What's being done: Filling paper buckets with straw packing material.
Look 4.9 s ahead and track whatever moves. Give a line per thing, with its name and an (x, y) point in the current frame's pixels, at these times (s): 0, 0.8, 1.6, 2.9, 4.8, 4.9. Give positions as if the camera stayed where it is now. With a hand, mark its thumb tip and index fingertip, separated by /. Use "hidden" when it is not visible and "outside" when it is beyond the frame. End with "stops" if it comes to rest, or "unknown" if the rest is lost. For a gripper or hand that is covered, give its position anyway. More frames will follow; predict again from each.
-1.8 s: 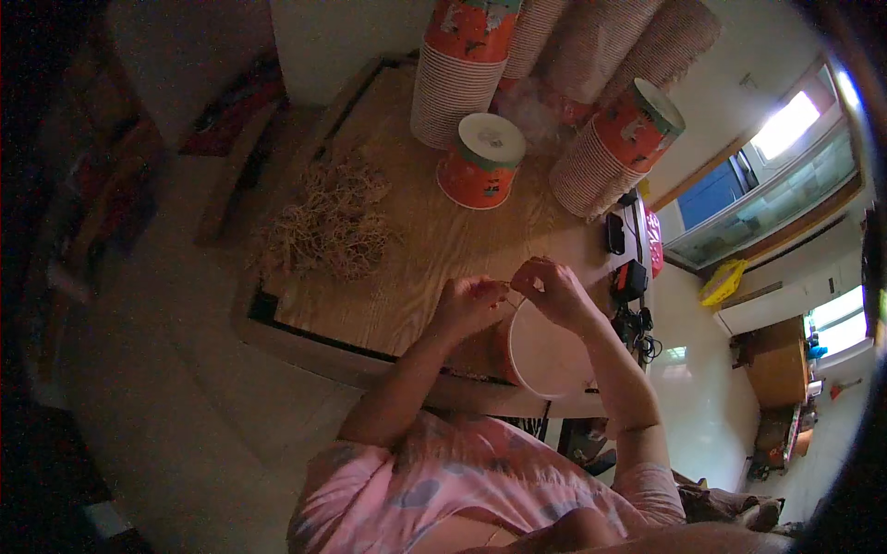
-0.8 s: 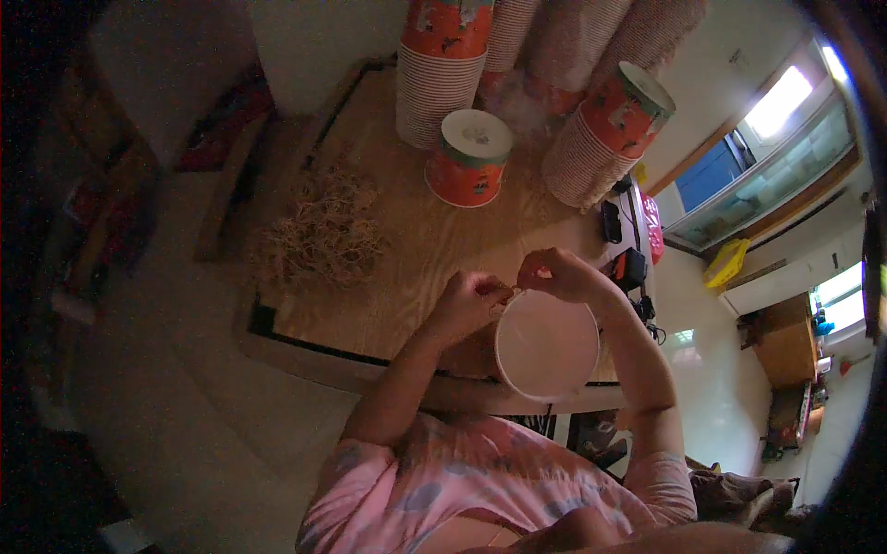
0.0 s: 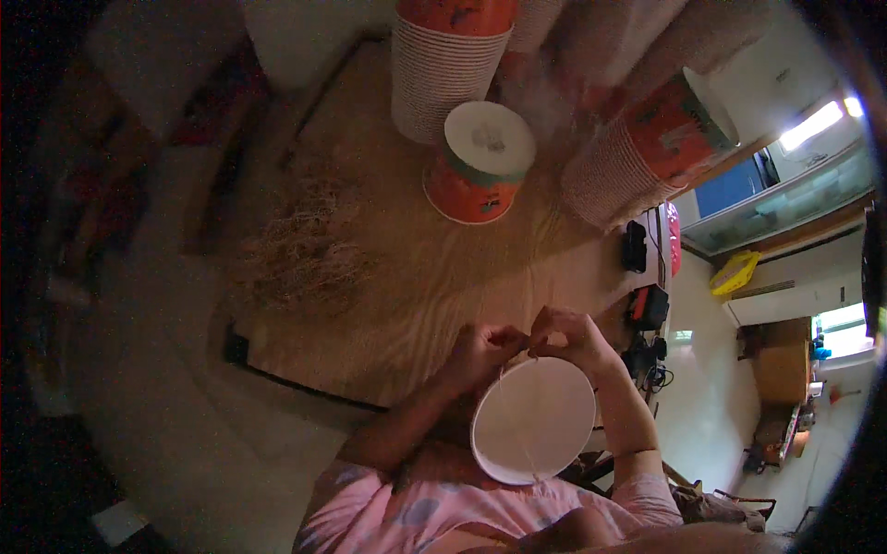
orange and green paper bucket: (532, 418) (531, 405) (561, 416) (760, 108) (683, 116) (685, 117)
strand of straw-colored twine: (534, 357) (532, 352) (600, 388) hidden (672, 196) (674, 198)
left hand: (523, 344)/(523, 342) (510, 336)/(514, 323) (504, 355)/(502, 325) (637, 211)/(657, 187) (642, 192)/(657, 169) (644, 193)/(660, 171)
right hand: (533, 352)/(534, 344) (559, 349)/(554, 339) (634, 343)/(622, 341) (800, 160)/(814, 151) (709, 206)/(708, 195) (697, 217)/(695, 206)

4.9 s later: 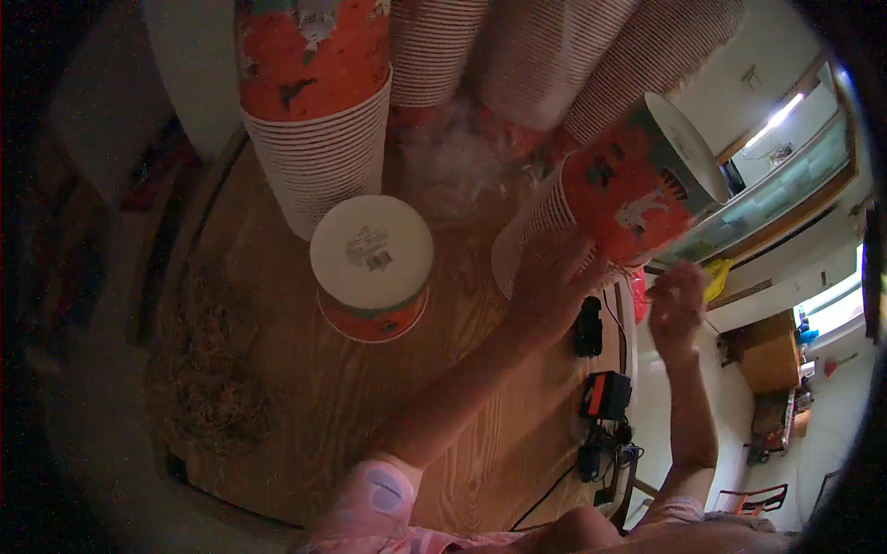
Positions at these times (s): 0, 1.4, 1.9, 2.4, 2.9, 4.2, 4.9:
orange and green paper bucket: (640, 183) (656, 248) stops
orange and green paper bucket: (371, 269) (394, 352) (429, 457) (435, 430) (440, 430) (431, 497) (431, 497)
strand of straw-colored twine: hidden hidden hidden hidden hidden outside (370, 531)
left hand: (587, 280)/(608, 249) (367, 436)/(359, 418) (358, 479)/(359, 456) (353, 464)/(349, 450) (262, 394)/(260, 389) (355, 530)/(355, 516) (366, 532)/(364, 506)
right hand: (662, 289)/(660, 279) (468, 352)/(462, 340) (484, 452)/(464, 443) (499, 447)/(503, 433) (500, 453)/(508, 436) outside (389, 537)/(392, 543)

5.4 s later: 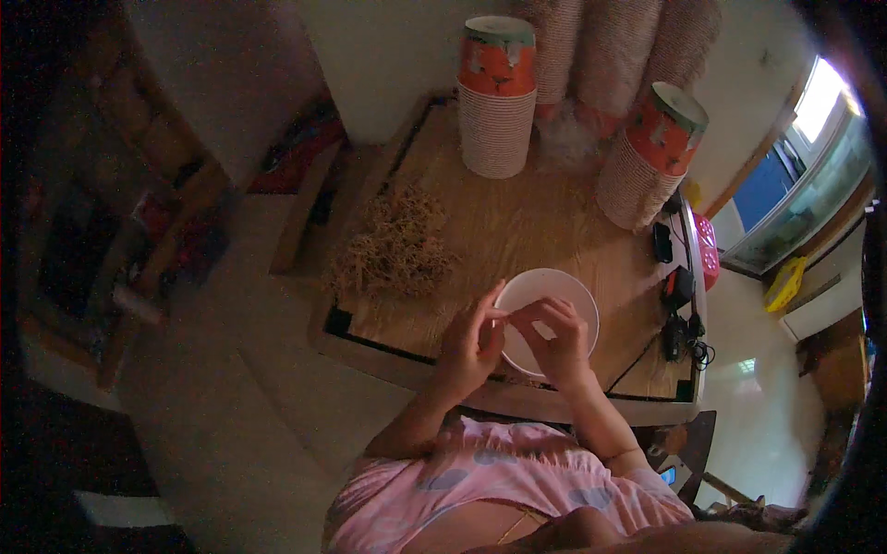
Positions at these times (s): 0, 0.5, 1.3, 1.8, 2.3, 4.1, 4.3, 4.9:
strand of straw-colored twine: (503, 316) (531, 307) (450, 312) (543, 291) (548, 290) (554, 280) (554, 280) (565, 278)
left hand: (501, 327)/(496, 284) (509, 321)/(507, 315) (371, 302)/(370, 291) (544, 305)/(546, 288) (543, 295)/(536, 295) (539, 285)/(535, 285) (539, 284)/(532, 284) (558, 274)/(556, 272)
right hand: (517, 324)/(519, 320) (548, 305)/(557, 299) (607, 337)/(612, 333) (556, 295)/(555, 289) (558, 284)/(558, 293) (571, 297)/(571, 283) (569, 295)/(572, 283) (587, 272)/(578, 273)

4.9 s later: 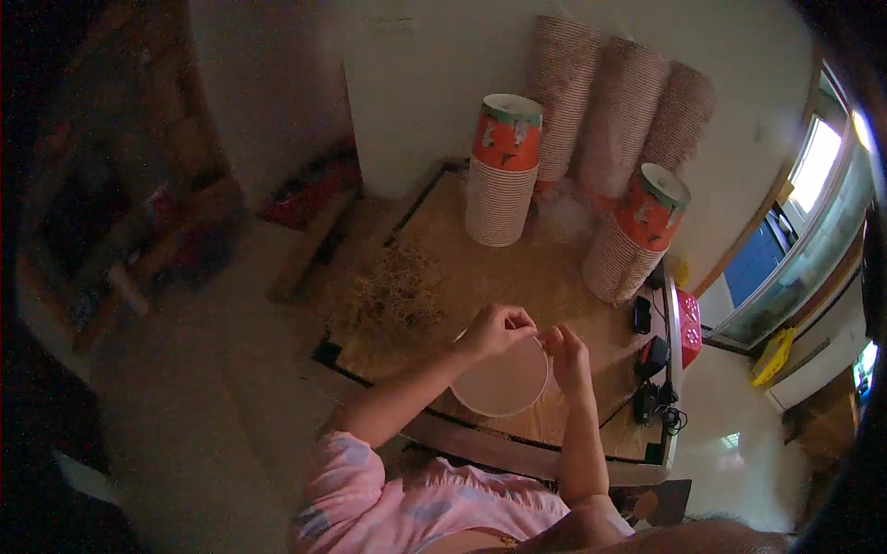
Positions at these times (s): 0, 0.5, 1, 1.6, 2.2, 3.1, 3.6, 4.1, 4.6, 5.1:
left hand: (531, 329)/(529, 328) (527, 334)/(525, 331) (518, 339)/(511, 342) (520, 338)/(516, 335) (518, 342)/(512, 341) (520, 339)/(515, 340) (527, 338)/(522, 334) (533, 337)/(528, 334) (523, 343)/(518, 340) (520, 342)/(513, 341)
right hand: (559, 330)/(551, 330) (553, 327)/(543, 331) (541, 338)/(535, 336) (553, 331)/(550, 323) (542, 339)/(536, 335) (533, 341)/(528, 340) (554, 336)/(546, 332) (540, 335)/(537, 340) (556, 325)/(546, 328) (541, 340)/(536, 336)

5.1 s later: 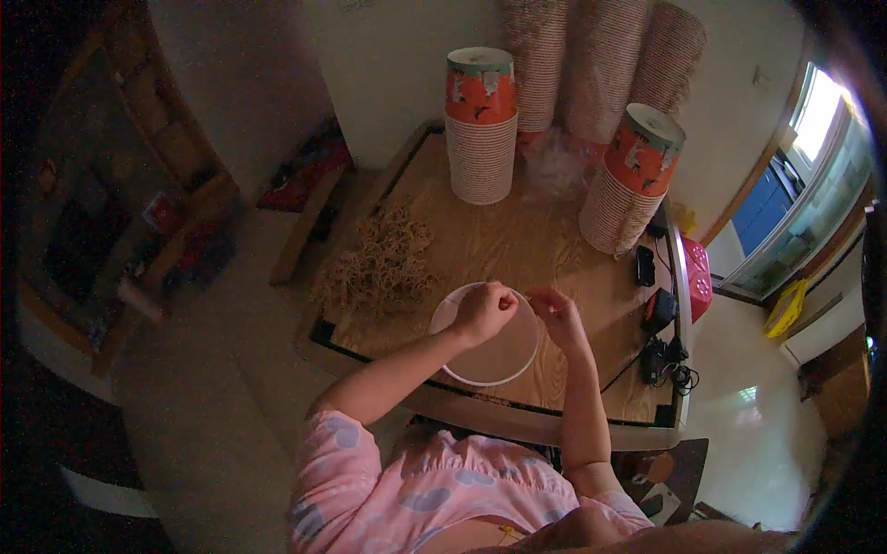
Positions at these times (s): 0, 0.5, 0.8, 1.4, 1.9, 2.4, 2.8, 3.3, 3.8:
orange and green paper bucket: (484, 334) (484, 334) (484, 334) (484, 334) (484, 334) (484, 334) (484, 334) (484, 334) (521, 353)
right hand: (536, 302)/(531, 298) (537, 305)/(530, 300) (534, 307)/(526, 300) (536, 301)/(531, 296) (531, 297)/(530, 302) (537, 297)/(538, 294) (532, 302)/(525, 296) (526, 301)/(524, 298) (523, 288)/(525, 288)

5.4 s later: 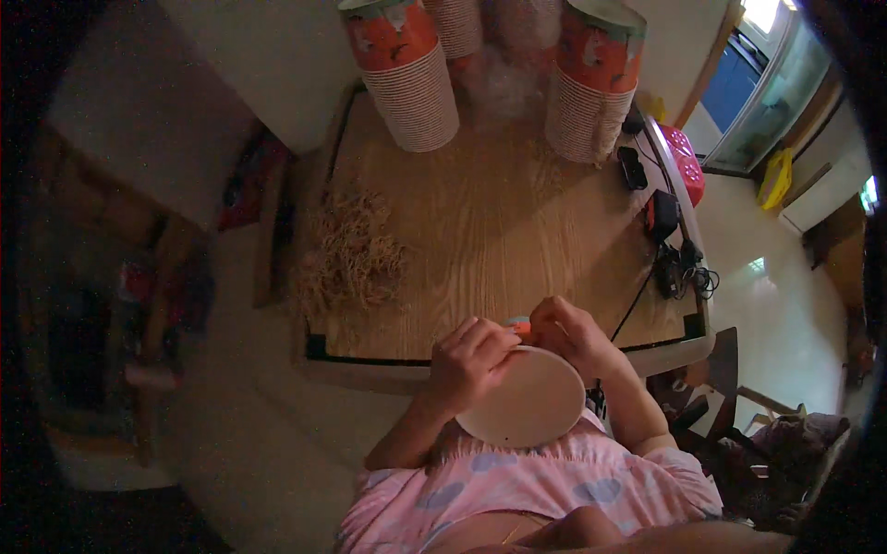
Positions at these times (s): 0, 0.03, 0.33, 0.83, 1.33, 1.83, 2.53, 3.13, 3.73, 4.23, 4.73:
orange and green paper bucket: (521, 388) (521, 387) (517, 384) (527, 387) (533, 383) (532, 381) (534, 381) (534, 381) (537, 375) (546, 350) (548, 357)
strand of straw-colored twine: (525, 337) (525, 336) (530, 328) (519, 336) (534, 343) (536, 324) (557, 326) (561, 326) (549, 305) (525, 294) (525, 290)
left hand: (512, 354)/(511, 342) (511, 352)/(511, 340) (516, 348)/(514, 331) (516, 359)/(518, 345) (518, 362)/(521, 351) (516, 361)/(520, 350) (520, 361)/(523, 350) (522, 363)/(525, 352) (526, 331)/(522, 323) (509, 306)/(500, 297) (518, 274)/(515, 273)
right hand: (535, 334)/(537, 331) (537, 331)/(540, 327) (547, 313)/(549, 312) (547, 327)/(534, 316) (555, 347)/(552, 339) (569, 317)/(554, 307) (586, 318)/(583, 313) (592, 312)/(593, 311) (564, 298)/(567, 291) (547, 282)/(549, 277) (537, 291)/(537, 287)

